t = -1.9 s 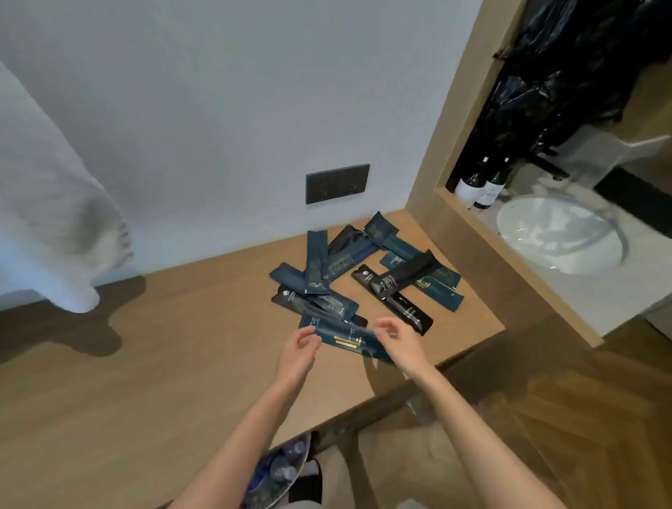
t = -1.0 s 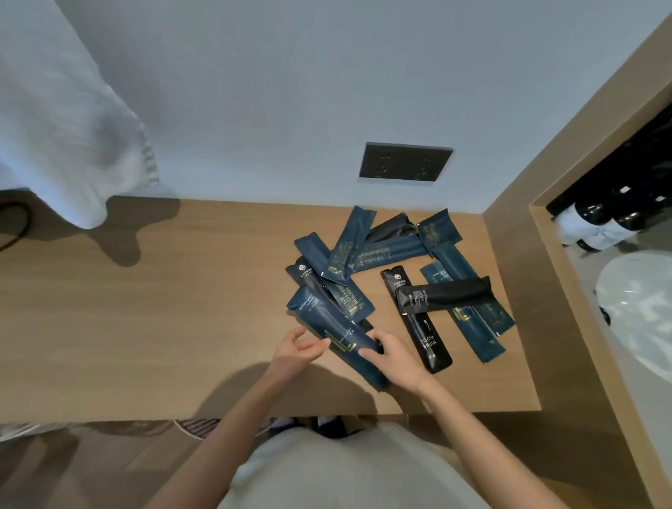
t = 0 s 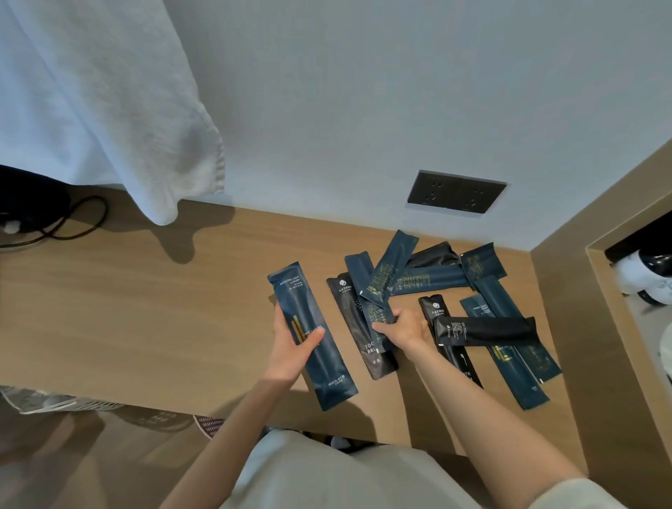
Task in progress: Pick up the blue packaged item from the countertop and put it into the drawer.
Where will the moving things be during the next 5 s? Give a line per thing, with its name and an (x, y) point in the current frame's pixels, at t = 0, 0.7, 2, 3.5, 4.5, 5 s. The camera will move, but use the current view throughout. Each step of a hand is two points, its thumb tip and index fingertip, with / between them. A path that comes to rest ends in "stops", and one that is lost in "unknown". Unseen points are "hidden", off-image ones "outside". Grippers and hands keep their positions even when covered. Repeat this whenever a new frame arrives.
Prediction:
blue toiletry packet: (312, 336) (360, 321) (295, 324) outside outside outside
blue toiletry packet: (372, 300) (358, 292) (304, 301) outside outside outside
blue toiletry packet: (390, 268) (390, 268) (428, 267) outside outside outside
left hand: (321, 328)/(293, 297) (360, 286)/(370, 296) (307, 292)/(312, 300) outside outside outside
right hand: (370, 323)/(384, 323) (399, 330)/(395, 316) (409, 300)/(439, 275) outside outside outside

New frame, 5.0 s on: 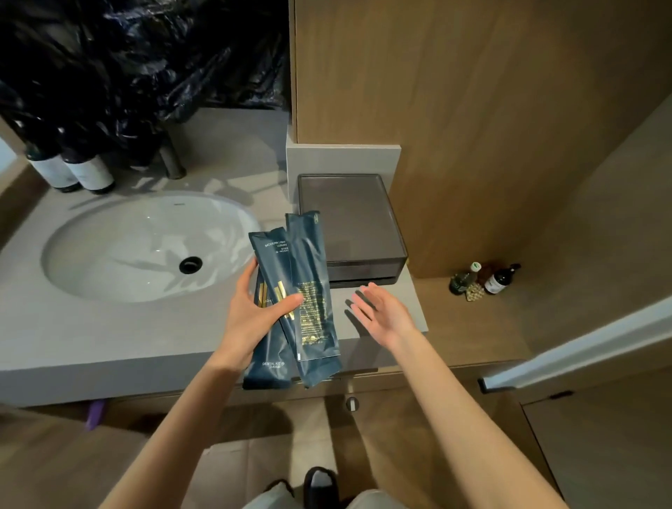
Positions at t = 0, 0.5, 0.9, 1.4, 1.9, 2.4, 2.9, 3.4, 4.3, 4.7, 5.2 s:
blue toiletry packet: (267, 325) (250, 323) (244, 336) (251, 354) (257, 347) (292, 275) (322, 218) (325, 208) (328, 213) stops
blue toiletry packet: (281, 299) (266, 300) (258, 313) (265, 327) (271, 322) (305, 255) (336, 215) (343, 218) (349, 212) (327, 213) (291, 298)
blue toiletry packet: (313, 297) (296, 301) (289, 314) (298, 332) (303, 326) (332, 262) (356, 211) (364, 212) (375, 209) (382, 211) (296, 267)
gray amenity box drawer: (359, 274) (352, 278) (360, 301) (364, 329) stops
left hand: (308, 298)/(265, 253) (289, 296)/(250, 257) (281, 314)/(245, 268) (289, 332)/(257, 278) (294, 325)/(261, 273) (324, 252)/(292, 214) (343, 201)/(324, 185) (352, 210)/(327, 195) (336, 200)/(340, 212) (314, 200)/(312, 208) (275, 278)/(298, 274)
right hand: (365, 290)/(364, 287) (357, 275)/(353, 281) (374, 317)/(368, 325) (380, 373)/(376, 385) (384, 383)/(377, 408) (332, 272)/(342, 268) (357, 213)/(367, 216) (366, 215)/(383, 208) (377, 213)/(381, 212) (384, 223)/(389, 219) (349, 293)/(340, 278)

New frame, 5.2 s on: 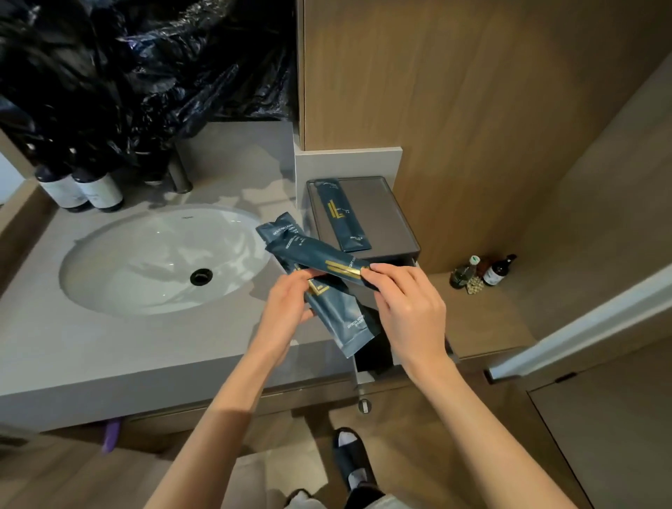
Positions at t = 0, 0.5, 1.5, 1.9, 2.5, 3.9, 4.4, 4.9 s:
blue toiletry packet: (323, 292) (297, 309) (315, 301) (303, 310) (309, 311) (401, 312) (385, 314) (377, 317)
blue toiletry packet: (328, 261) (297, 286) (413, 324) (379, 321) (359, 320) stops
left hand: (306, 274)/(329, 268) (291, 279)/(299, 296) (324, 293)/(330, 282) (310, 301)/(315, 287) (314, 302)/(319, 290) (363, 302)/(344, 286) (349, 323)/(338, 296) (350, 322)/(339, 295)
right hand: (380, 282)/(370, 269) (344, 331)/(329, 306) (417, 311)/(411, 320) (382, 309)/(380, 309) (361, 316)/(361, 278) (406, 297)/(404, 299) (390, 301)/(389, 299) (378, 319)/(383, 291)

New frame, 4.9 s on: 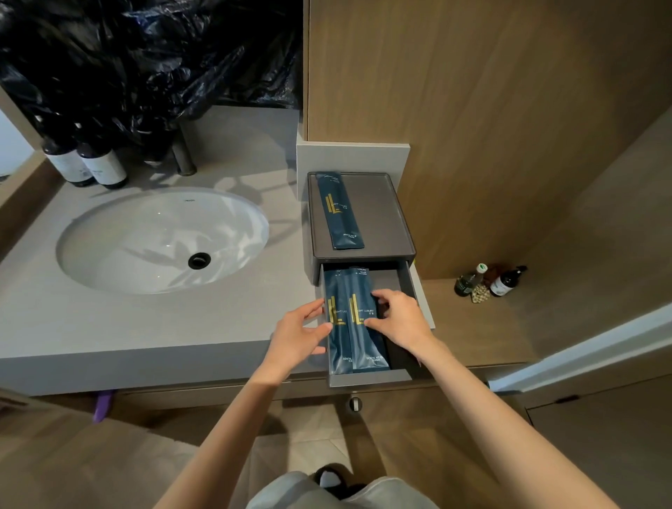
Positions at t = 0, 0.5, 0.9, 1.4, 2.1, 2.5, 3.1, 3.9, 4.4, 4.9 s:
blue toiletry packet: (339, 210) (339, 210) (339, 210) (338, 208) (390, 285) (395, 321) (381, 315) stops
left hand: (331, 323)/(323, 293) (331, 322)/(324, 292) (331, 325)/(323, 294) (334, 319)/(322, 291) (334, 318)/(323, 291) (333, 319)/(323, 292) (342, 314)/(332, 276) (368, 328)/(361, 289) (360, 314)/(358, 280) (137, 352)/(141, 330)
right hand: (363, 321)/(372, 292) (362, 362)/(351, 291) (345, 240)/(345, 224) (330, 227)/(341, 199) (391, 307)/(393, 275) (398, 334)/(398, 308) (375, 324)/(380, 285) (372, 314)/(371, 284) (379, 307)/(373, 280) (230, 318)/(218, 305)

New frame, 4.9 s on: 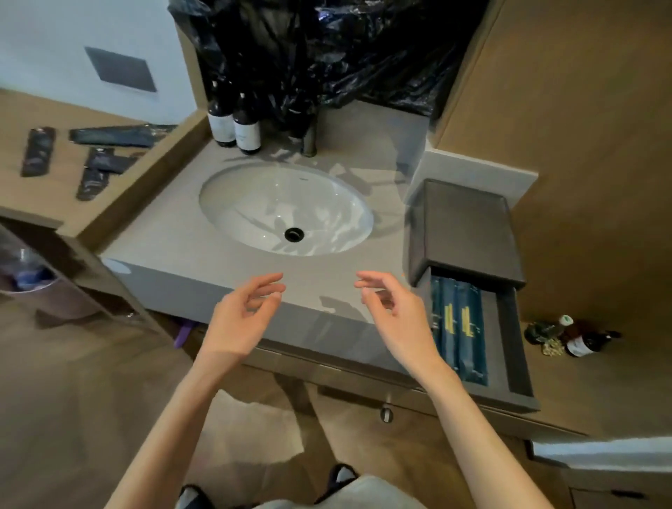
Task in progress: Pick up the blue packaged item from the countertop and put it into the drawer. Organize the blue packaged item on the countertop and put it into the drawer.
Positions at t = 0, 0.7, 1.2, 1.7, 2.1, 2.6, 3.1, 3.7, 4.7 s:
blue toiletry packet: hidden (134, 179) (134, 179) (134, 179) (134, 179) (132, 177) (135, 179) (136, 183) (87, 112)
blue toiletry packet: hidden (152, 161) (152, 161) (152, 161) (152, 161) (151, 160) (148, 162) (149, 166) (110, 106)
blue toiletry packet: hidden (109, 135) (109, 135) (109, 135) (109, 135) (109, 135) (116, 133) (128, 141) (83, 94)
black toothbrush packet: (113, 164) (113, 164) (113, 164) (120, 156) (116, 152) (79, 147) (63, 140) stops
left hand: (277, 294)/(286, 277) outside (28, 156)/(41, 147) (105, 168)/(119, 149) (100, 160)/(117, 147) (62, 167)/(76, 148) (90, 133)/(101, 125) (108, 142)/(111, 133) (56, 92)/(73, 93)
right hand: (363, 288)/(354, 274) (41, 200)/(36, 185) (78, 143)/(85, 132) (121, 186)/(158, 173) (131, 194)/(161, 175) (127, 181)/(161, 168) (123, 179)/(163, 169) (121, 183)/(153, 183) (78, 117)/(109, 114)

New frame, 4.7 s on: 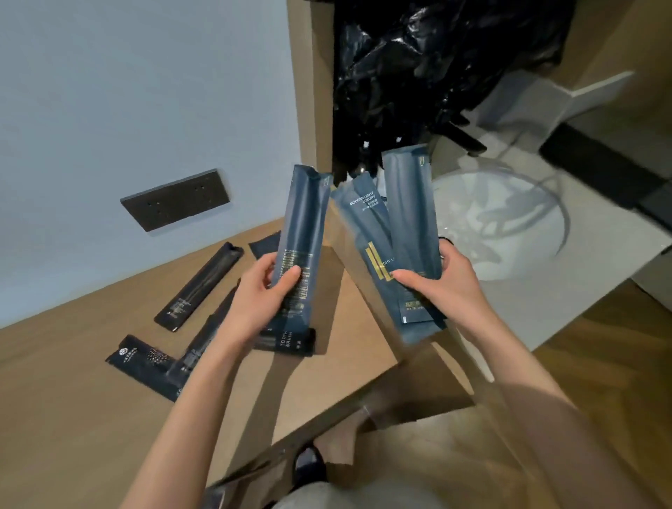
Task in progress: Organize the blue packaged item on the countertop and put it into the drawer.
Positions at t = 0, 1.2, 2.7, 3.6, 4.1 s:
blue toiletry packet: (380, 260) outside outside outside outside
blue toiletry packet: (414, 233) outside outside outside outside
blue toiletry packet: (300, 250) outside outside outside outside
left hand: (299, 268)/(298, 257) outside outside outside outside
right hand: (393, 273)/(408, 244) outside outside outside outside

